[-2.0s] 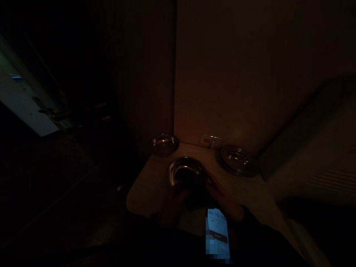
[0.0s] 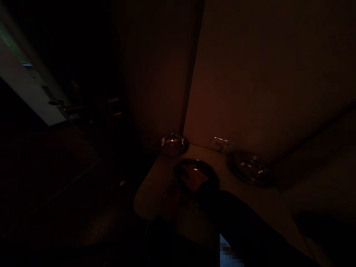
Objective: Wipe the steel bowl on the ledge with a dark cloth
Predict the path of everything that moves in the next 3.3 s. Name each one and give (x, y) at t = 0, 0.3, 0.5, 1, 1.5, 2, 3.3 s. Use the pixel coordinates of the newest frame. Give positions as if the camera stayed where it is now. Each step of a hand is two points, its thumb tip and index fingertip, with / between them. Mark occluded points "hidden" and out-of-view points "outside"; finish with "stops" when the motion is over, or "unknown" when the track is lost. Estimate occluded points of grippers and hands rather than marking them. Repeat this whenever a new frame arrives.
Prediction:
dark cloth: (184, 178) (189, 166) (183, 172) (191, 202) (195, 199) (189, 182) (201, 194)
wide steel bowl: (197, 179) (198, 180) (199, 181) (203, 184) (206, 191) (205, 186) (203, 184)
right hand: (184, 173)/(180, 166) (185, 174)/(181, 166) (183, 179)/(176, 174) (198, 207)/(185, 198) (197, 199)/(190, 193) (190, 186)/(188, 181) (203, 192)/(201, 186)

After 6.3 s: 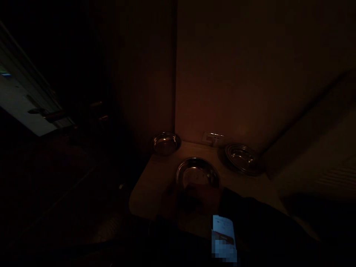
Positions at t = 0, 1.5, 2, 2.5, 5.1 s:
dark cloth: (188, 200) (189, 171) (180, 183) (176, 173) (185, 184)
right hand: (192, 207)/(185, 203) (189, 172)/(184, 169) (180, 184)/(172, 174) (176, 176)/(171, 172) (189, 179)/(184, 172)

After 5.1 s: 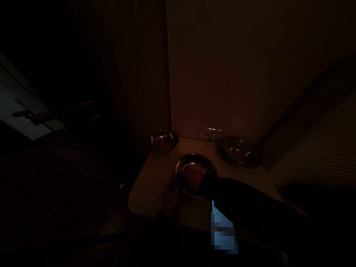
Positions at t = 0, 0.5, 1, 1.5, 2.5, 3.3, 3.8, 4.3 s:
dark cloth: (184, 180) (175, 179) (188, 175) (202, 169) hidden hidden hidden hidden
wide steel bowl: (195, 175) (196, 173) (197, 171) (201, 164) (202, 155) stops
right hand: (187, 176)/(182, 169) (174, 185)/(169, 175) unknown

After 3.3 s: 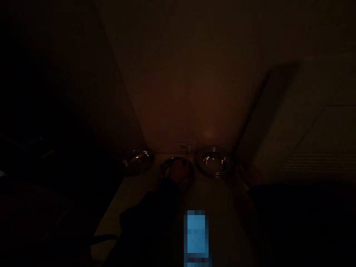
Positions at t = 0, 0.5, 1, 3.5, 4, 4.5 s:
wide steel bowl: (177, 173) (177, 173) (177, 173) (202, 177) (214, 170) (215, 169)
stack of steel bowls: (215, 162) (215, 162) (215, 158) (202, 169) (215, 163) (216, 162)
left hand: (188, 163)/(188, 164) (204, 159)/(200, 162) unknown
right hand: (237, 163)/(235, 164) (234, 161)/(231, 165) (236, 159)/(232, 161) (219, 164)/(212, 165) unknown

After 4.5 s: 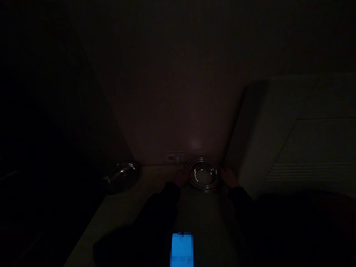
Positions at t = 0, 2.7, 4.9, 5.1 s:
dark cloth: hidden outside (120, 245) (125, 233)
shallow steel bowl: (122, 181) (109, 180) hidden (76, 240)
small steel bowl: (122, 177) hidden (104, 187) (104, 187)
right hand: (220, 167)/(215, 168) (123, 190)/(118, 186) (129, 209)/(132, 202) (135, 208)/(140, 195)

